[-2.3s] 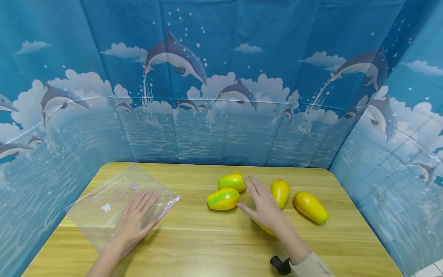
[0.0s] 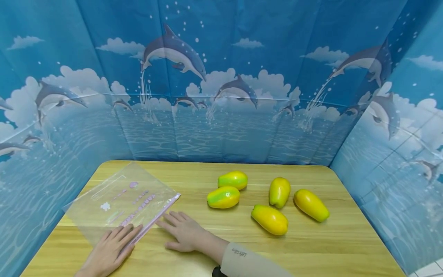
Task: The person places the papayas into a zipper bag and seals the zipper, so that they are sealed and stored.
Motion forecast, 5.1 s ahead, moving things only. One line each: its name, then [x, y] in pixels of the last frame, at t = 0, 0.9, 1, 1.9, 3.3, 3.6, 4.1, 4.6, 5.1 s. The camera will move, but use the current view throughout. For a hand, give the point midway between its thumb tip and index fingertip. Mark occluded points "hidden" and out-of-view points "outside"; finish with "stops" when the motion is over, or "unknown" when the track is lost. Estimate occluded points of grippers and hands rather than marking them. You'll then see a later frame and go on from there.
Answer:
clear plastic zipper bag: [120, 205] [121, 204] [121, 204] [123, 203] [122, 201] [123, 200] [122, 200] [123, 199] [128, 199]
left hand: [145, 236] [145, 236] [145, 236] [141, 243] [136, 233] [136, 233] [137, 231] [138, 229] [145, 227]

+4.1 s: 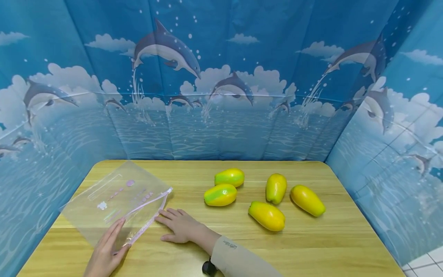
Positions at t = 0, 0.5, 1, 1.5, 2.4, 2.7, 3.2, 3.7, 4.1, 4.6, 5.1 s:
clear plastic zipper bag: [117, 203] [118, 202] [124, 202] [129, 202] [136, 204] [136, 204] [136, 204] [137, 203] [136, 201] stops
yellow papaya: [267, 216] [267, 216] [267, 216] [267, 216] [267, 216] [267, 216] [265, 213] [238, 207] [201, 211] [181, 213] [172, 207]
left hand: [134, 233] [135, 232] [142, 230] [150, 229] [157, 231] [157, 231] [158, 231] [158, 230] stops
right hand: [164, 228] [184, 203] [224, 192] [262, 197] [278, 215] [279, 216] [277, 213] [251, 208] [213, 212] [191, 212] [181, 207]

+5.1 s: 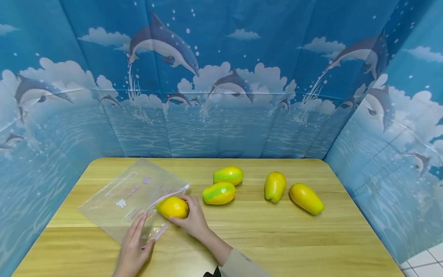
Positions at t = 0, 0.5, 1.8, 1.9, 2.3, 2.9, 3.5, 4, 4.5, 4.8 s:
yellow papaya: [172, 208] [170, 204] [162, 195] stops
right hand: [181, 207] [178, 203] [177, 199] [177, 199] [181, 201] [229, 183] [294, 180] [317, 190] [323, 198] [321, 200]

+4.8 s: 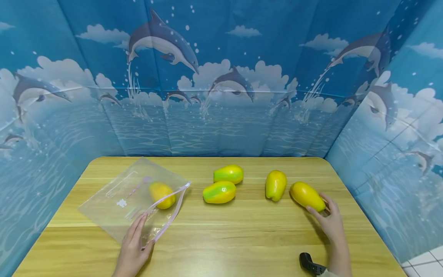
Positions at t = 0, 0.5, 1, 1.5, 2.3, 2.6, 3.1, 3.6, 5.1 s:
yellow papaya: [307, 197] [308, 196] [309, 192] [292, 182] [230, 193] [213, 201] [193, 209] [187, 208] [169, 208]
right hand: [321, 199] [322, 200] [323, 195] [307, 187] [244, 194] [226, 201] [206, 210] [199, 209] [180, 209]

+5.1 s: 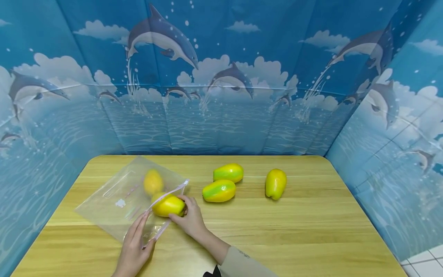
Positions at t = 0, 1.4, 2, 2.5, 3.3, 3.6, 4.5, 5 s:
yellow papaya: [168, 205] [157, 202] [154, 202] stops
right hand: [179, 206] [172, 204] [170, 204] [179, 199] [246, 174] [265, 175] [283, 186] [284, 188]

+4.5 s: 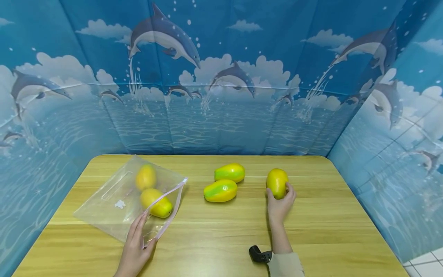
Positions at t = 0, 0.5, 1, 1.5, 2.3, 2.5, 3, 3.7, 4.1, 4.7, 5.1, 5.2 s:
yellow papaya: [277, 183] [277, 184] [272, 179] [249, 173] [203, 196] [193, 204] [186, 209] [178, 208] [174, 206] [171, 198] [168, 195] [167, 194]
right hand: [285, 186] [286, 188] [284, 184] [262, 178] [216, 200] [207, 207] [199, 210] [190, 209] [186, 206] [184, 201] [181, 198] [181, 198]

